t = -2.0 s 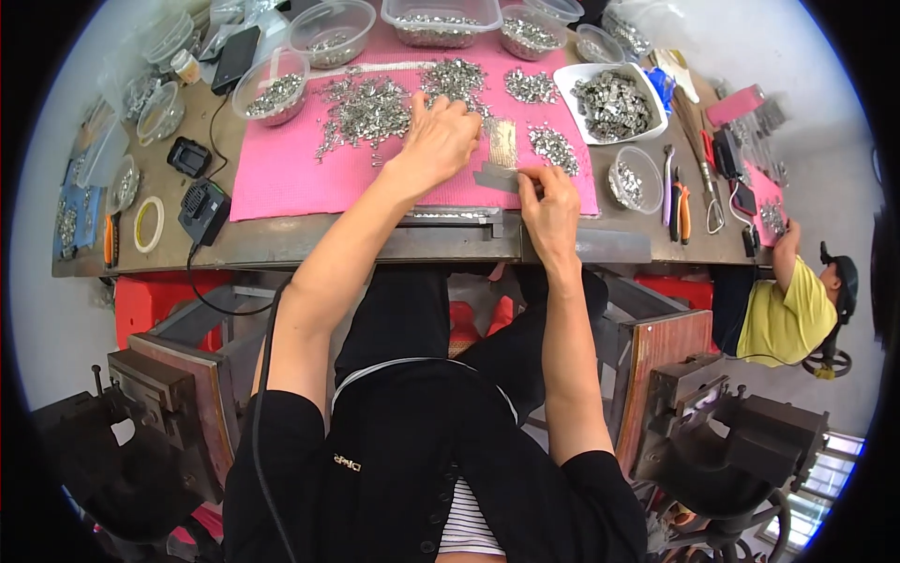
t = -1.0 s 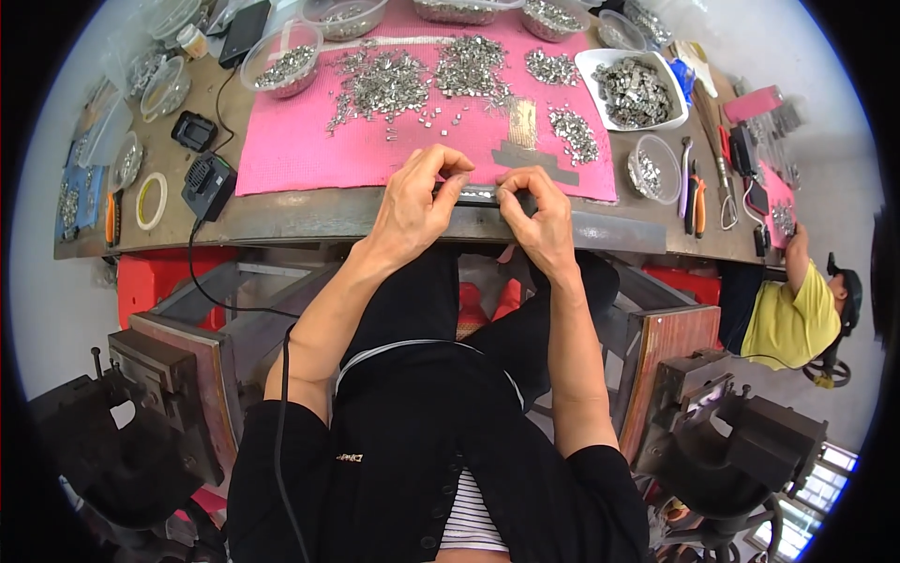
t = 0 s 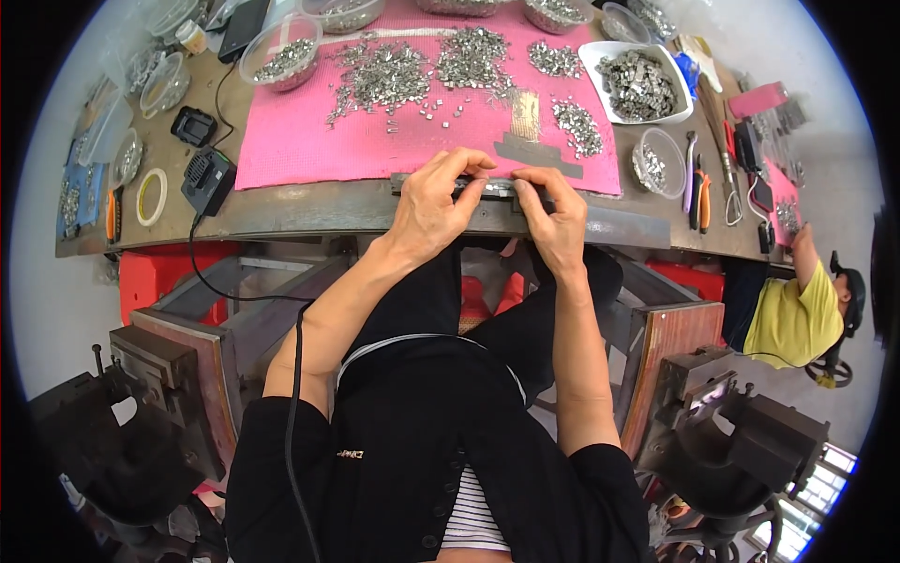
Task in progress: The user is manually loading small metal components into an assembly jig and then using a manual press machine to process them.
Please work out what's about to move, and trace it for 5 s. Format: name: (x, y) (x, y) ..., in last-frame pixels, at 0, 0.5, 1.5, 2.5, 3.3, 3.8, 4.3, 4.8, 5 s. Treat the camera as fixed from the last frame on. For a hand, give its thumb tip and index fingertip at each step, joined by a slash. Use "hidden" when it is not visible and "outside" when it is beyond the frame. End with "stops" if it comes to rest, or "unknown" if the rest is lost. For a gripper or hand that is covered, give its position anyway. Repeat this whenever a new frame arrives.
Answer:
left hand: (482, 181)/(483, 162) (479, 194)/(496, 181) (473, 194)/(477, 175) (474, 193)/(477, 167) (473, 197)/(477, 171) (476, 201)/(478, 176) (464, 196)/(459, 170) (455, 199)/(453, 174) (454, 198)/(452, 174)
right hand: (518, 185)/(517, 174) (527, 167)/(528, 159) (492, 109)/(492, 105) (499, 180)/(506, 178) (560, 111)/(559, 103) (568, 80)/(572, 79) (502, 151)/(506, 147) (500, 146)/(503, 139) (500, 149)/(500, 142)

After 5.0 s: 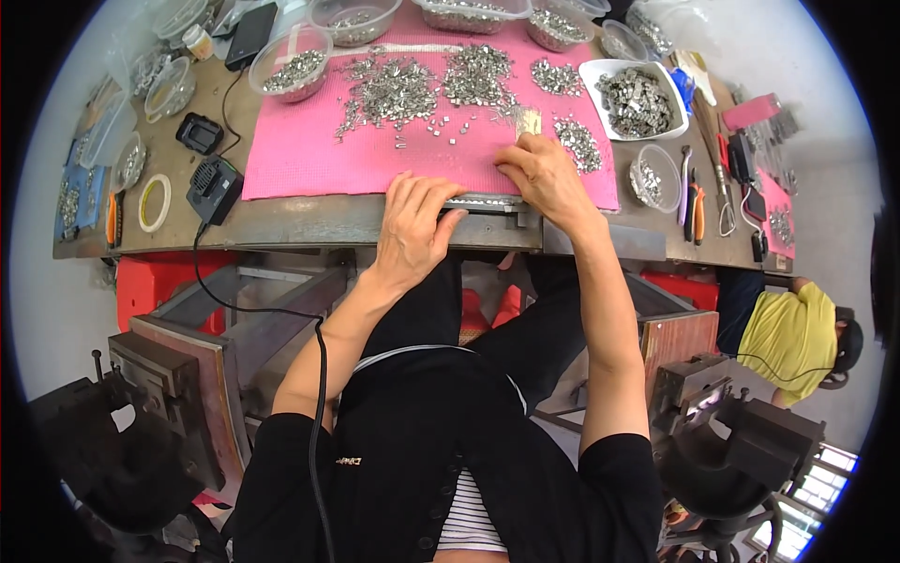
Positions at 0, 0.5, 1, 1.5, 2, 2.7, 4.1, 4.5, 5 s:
left hand: (459, 212)/(458, 189) (458, 211)/(456, 185) (458, 210)/(454, 184) (363, 113)/(367, 90) (369, 111)/(373, 90) (378, 96)/(380, 92) (415, 153)/(413, 146) (432, 185)/(433, 177) (442, 197)/(442, 189)
right hand: (503, 165)/(503, 158) (515, 200)/(519, 196) (510, 218)/(514, 204) (409, 147)/(413, 135) (408, 145)/(417, 136) (466, 190)/(471, 185) (454, 149)/(456, 142) (455, 155)/(466, 150) (465, 165)/(467, 155)

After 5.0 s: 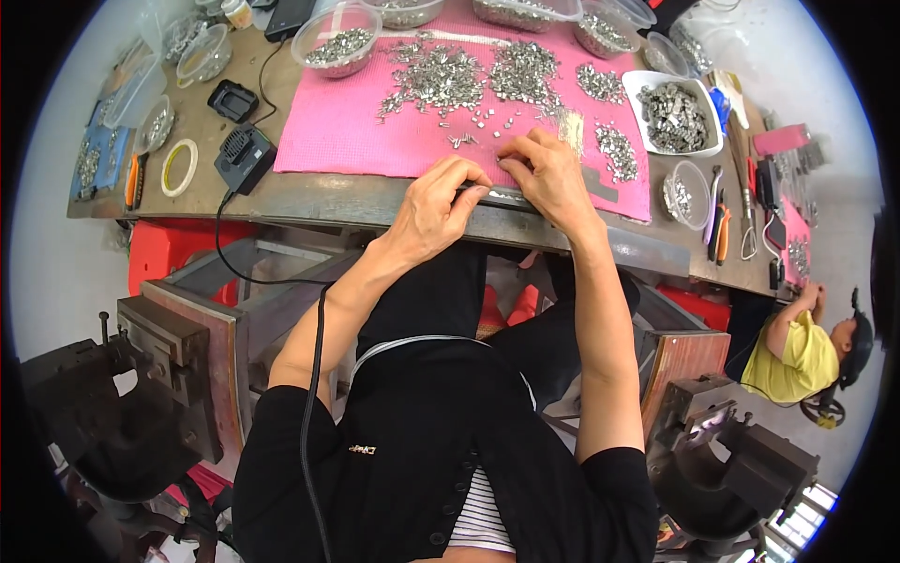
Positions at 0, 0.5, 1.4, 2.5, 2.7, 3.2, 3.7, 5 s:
left hand: (480, 190)/(480, 181) (477, 195)/(483, 185) (447, 145)/(445, 138) (499, 190)/(495, 185) (502, 191)/(497, 187) (500, 193)/(498, 186) (499, 197)/(499, 188) (445, 144)/(445, 137)
right hand: (504, 160)/(507, 150) (502, 156)/(504, 149) (506, 194)/(509, 188) (522, 183)/(527, 177) (518, 197)/(523, 190) (519, 195)/(523, 186) (518, 199)/(519, 189) (532, 190)/(538, 183)

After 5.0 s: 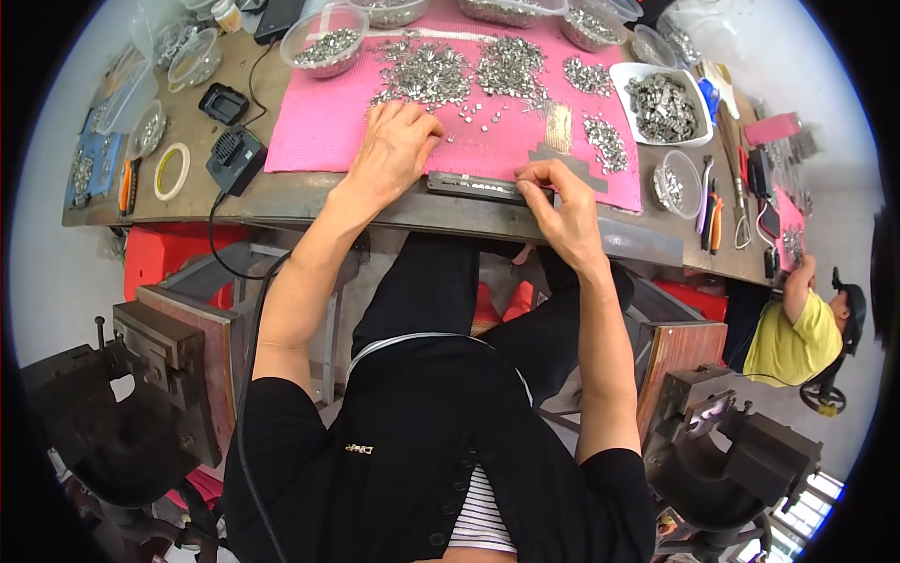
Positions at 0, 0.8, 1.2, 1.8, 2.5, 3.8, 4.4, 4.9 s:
long steel assembly jig: (488, 189) (499, 195) (500, 190) (509, 191) (487, 186) (690, 398) (699, 407) (701, 407)
left hand: (436, 140)/(435, 133) (494, 186)/(495, 178) (495, 184)/(497, 173) (490, 199)/(498, 171) (449, 194)/(438, 162) (711, 389)/(720, 383) (665, 429)/(708, 395) unknown
right hand: (523, 183)/(529, 176) (517, 194)/(519, 187) (515, 189)/(520, 183) (556, 204)/(564, 184) (535, 208)/(538, 176) (674, 441)/(685, 455) outside outside

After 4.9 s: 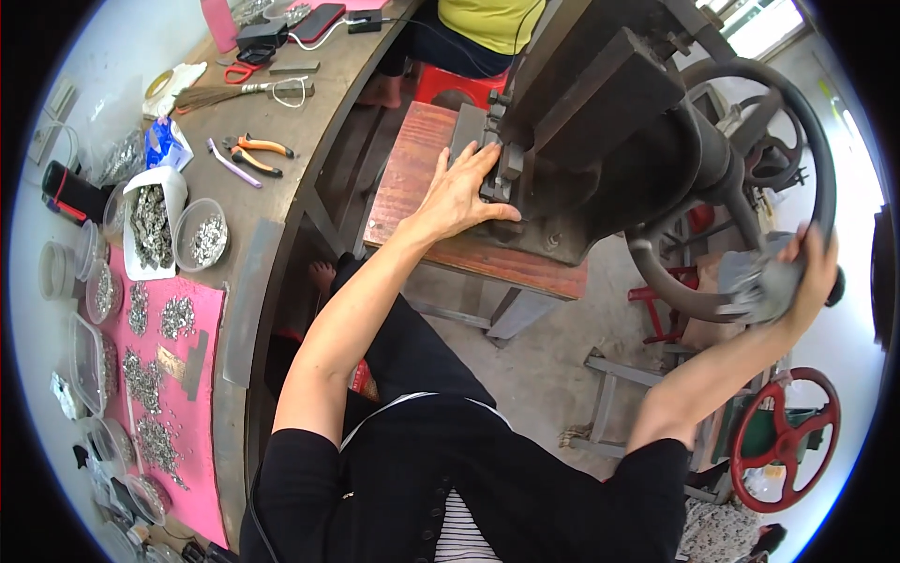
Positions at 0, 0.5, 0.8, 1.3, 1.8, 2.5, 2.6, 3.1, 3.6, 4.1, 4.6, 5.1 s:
long steel assembly jig: (497, 170) (500, 164) (500, 170) (507, 182) (379, 242) (214, 432) (211, 431) (207, 433) (209, 437) (202, 445) stops
dark iron press handwheel: (730, 180) (732, 179) (728, 175) (728, 184) (716, 213) stops
right hand: (805, 223)/(800, 224) (814, 171)/(812, 180) (769, 260)/(781, 262) (832, 151)/(846, 139) (436, 232)/(427, 184) (239, 384)/(211, 372) (239, 387)/(209, 371) (235, 377)/(206, 361) (235, 380)/(209, 365) (218, 383)/(209, 378) (198, 299)/(185, 287) (217, 321)/(204, 322)

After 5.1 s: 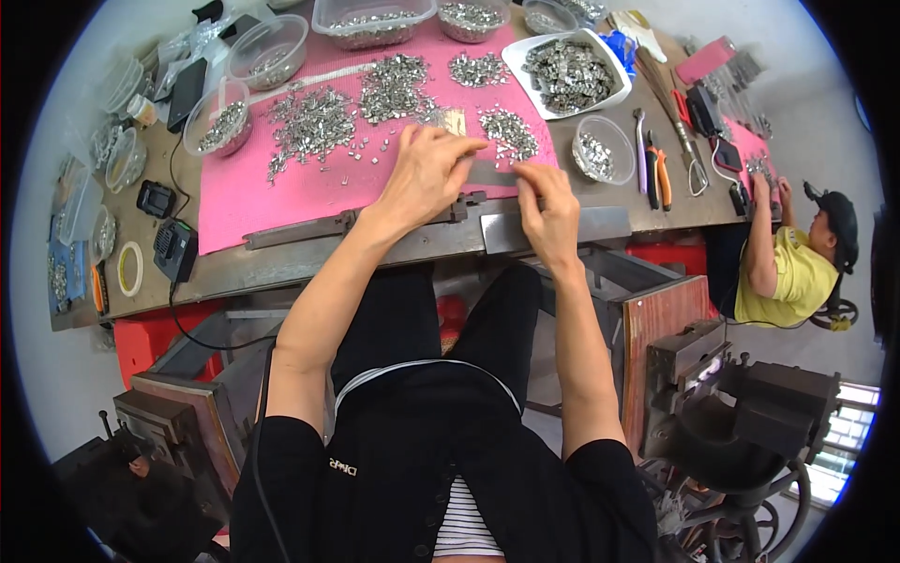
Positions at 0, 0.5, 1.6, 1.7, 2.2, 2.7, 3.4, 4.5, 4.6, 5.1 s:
left hand: (471, 167)/(488, 145) (488, 164)/(487, 157) (435, 155)/(431, 152) (414, 168)/(408, 166) (402, 180)/(397, 175) (402, 177)/(401, 174) (431, 209)/(426, 202) (442, 204)/(427, 186) (447, 204)/(434, 185) (339, 167)/(337, 140)
right hand: (519, 183)/(514, 168) (505, 157)/(503, 149) (501, 164)/(505, 159) (491, 170)/(494, 165) (444, 203)/(448, 199) (522, 165)/(524, 162) (475, 189)/(481, 185) (589, 141)/(589, 132) (606, 143)/(608, 138) (594, 148)/(596, 146)

